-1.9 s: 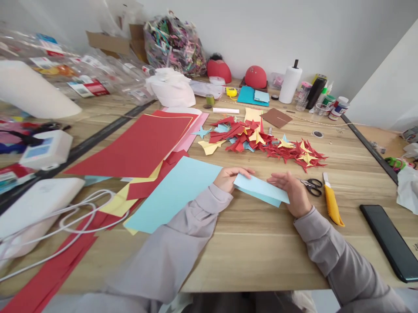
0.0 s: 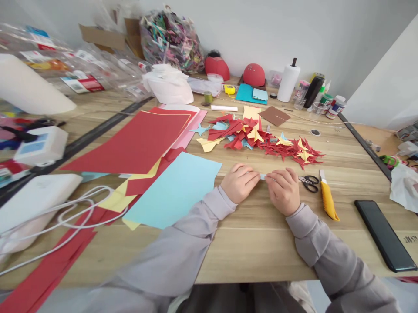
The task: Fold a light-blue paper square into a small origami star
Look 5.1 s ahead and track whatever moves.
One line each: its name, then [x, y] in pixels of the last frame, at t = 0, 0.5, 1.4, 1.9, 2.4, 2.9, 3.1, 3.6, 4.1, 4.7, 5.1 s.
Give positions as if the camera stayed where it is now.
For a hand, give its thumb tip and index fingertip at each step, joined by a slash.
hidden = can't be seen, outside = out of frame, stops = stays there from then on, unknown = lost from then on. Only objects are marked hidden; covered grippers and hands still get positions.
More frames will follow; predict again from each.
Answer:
small light-blue paper square: [263, 177] [258, 167] [257, 168] [260, 170] [254, 175] [261, 182] [262, 191] [262, 192] [263, 195] stops
left hand: [258, 179]/[262, 180] [239, 167]/[248, 169] [238, 168]/[246, 166] [248, 171]/[249, 160] [261, 185]/[261, 170] [260, 183]/[259, 178] [258, 191]/[259, 187] [252, 175]/[253, 163] [257, 171]/[258, 173] stops
right hand: [268, 182]/[262, 181] [282, 172]/[279, 175] [276, 176]/[270, 176] [272, 174]/[271, 177] [258, 193]/[260, 185] [270, 180]/[266, 176] [269, 179]/[270, 171] [270, 175]/[269, 176] [271, 178]/[273, 164] [269, 177]/[273, 168] [270, 179]/[263, 179]

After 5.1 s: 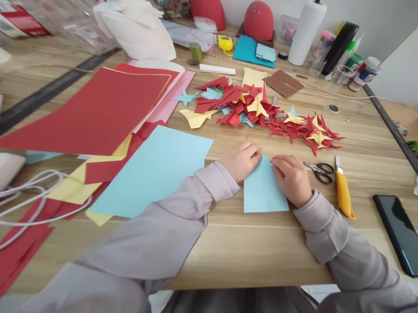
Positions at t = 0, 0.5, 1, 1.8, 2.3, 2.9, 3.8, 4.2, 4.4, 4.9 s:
left hand: [260, 159]/[259, 158] [259, 158]/[258, 159] [259, 159]/[258, 157] [259, 159]/[259, 158] [259, 158]/[259, 157] [260, 158]/[262, 155] [261, 158]/[261, 157] [262, 163]/[263, 157] [264, 167]/[263, 157] [265, 170]/[262, 158]
right hand: [275, 166]/[267, 165] [279, 162]/[277, 164] [275, 171]/[263, 171] [274, 175]/[264, 173] [274, 176]/[263, 174] [273, 177]/[262, 175] [273, 176]/[263, 175] [272, 177]/[263, 175] [272, 176]/[262, 175] [266, 176]/[265, 173]

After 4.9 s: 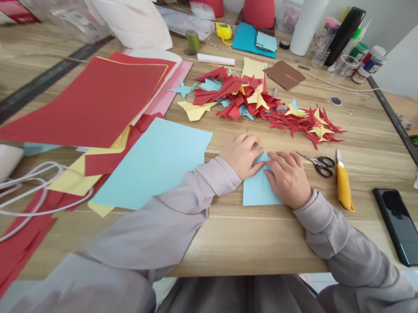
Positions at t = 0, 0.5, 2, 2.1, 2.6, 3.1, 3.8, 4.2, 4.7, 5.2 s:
right hand: [266, 169]/[265, 166] [266, 170]/[265, 167] [271, 167]/[268, 167] [272, 168]/[273, 172] [281, 164]/[284, 173] [276, 167]/[274, 166] [271, 165]/[276, 163] [272, 165]/[267, 158] [272, 165]/[269, 158] [275, 166]/[273, 163]

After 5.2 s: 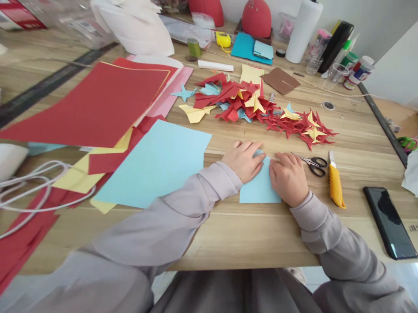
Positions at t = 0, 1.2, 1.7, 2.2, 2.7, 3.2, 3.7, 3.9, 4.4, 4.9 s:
small light-blue paper square: [261, 183] [260, 184] [260, 182] [257, 181] [253, 176] [254, 179] [258, 180] stops
left hand: [263, 163]/[265, 156] [262, 163]/[264, 152] [262, 162]/[263, 152] [259, 156]/[262, 151] [247, 147]/[244, 143] [252, 155]/[258, 152] [256, 163]/[258, 163] [258, 165]/[259, 165] stops
right hand: [271, 166]/[269, 163] [269, 165]/[270, 163] [275, 164]/[274, 169] [262, 167]/[259, 163] [260, 168]/[258, 157] [260, 168]/[256, 157] [266, 164]/[258, 160] [265, 164]/[258, 160] [265, 164]/[257, 161] [262, 160]/[259, 157]

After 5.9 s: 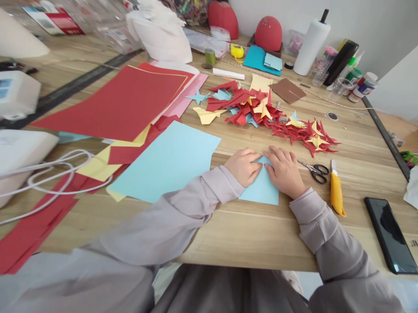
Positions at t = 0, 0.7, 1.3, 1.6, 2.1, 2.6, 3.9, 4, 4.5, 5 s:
small light-blue paper square: [262, 184] [261, 184] [260, 182] [260, 180] [258, 181] [258, 184] [265, 180] [268, 178] [264, 181] [266, 183]
left hand: [262, 167]/[261, 168] [262, 170]/[262, 168] [259, 172]/[262, 167] [250, 178]/[253, 171] [256, 163]/[260, 160] [258, 165]/[261, 163] [255, 170]/[256, 170] [257, 169]/[257, 169] [261, 178]/[261, 176] [260, 176]/[262, 176]
right hand: [266, 164]/[263, 153] [267, 164]/[264, 154] [267, 164]/[263, 154] [267, 164]/[263, 153] [265, 164]/[262, 154] [265, 165]/[262, 155] [270, 161]/[265, 153] [277, 156]/[273, 150] [263, 165]/[265, 157] [264, 160]/[270, 154]

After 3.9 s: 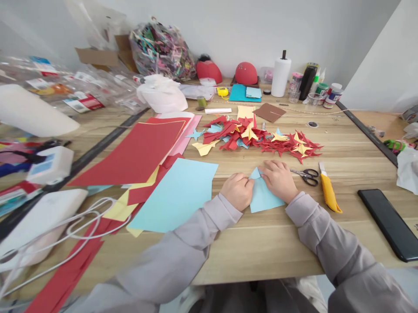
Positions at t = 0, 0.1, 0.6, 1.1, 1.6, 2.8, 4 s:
left hand: [250, 185]/[253, 185] [252, 184]/[253, 184] [257, 191]/[258, 189] [257, 189]/[258, 189] [256, 190]/[258, 189] [254, 188]/[257, 183] [255, 179]/[260, 176]
right hand: [263, 174]/[258, 167] [268, 168]/[265, 163] [257, 179]/[258, 171] [257, 174]/[262, 168] [257, 175]/[263, 169] [259, 177]/[262, 170] [267, 175]/[271, 176]

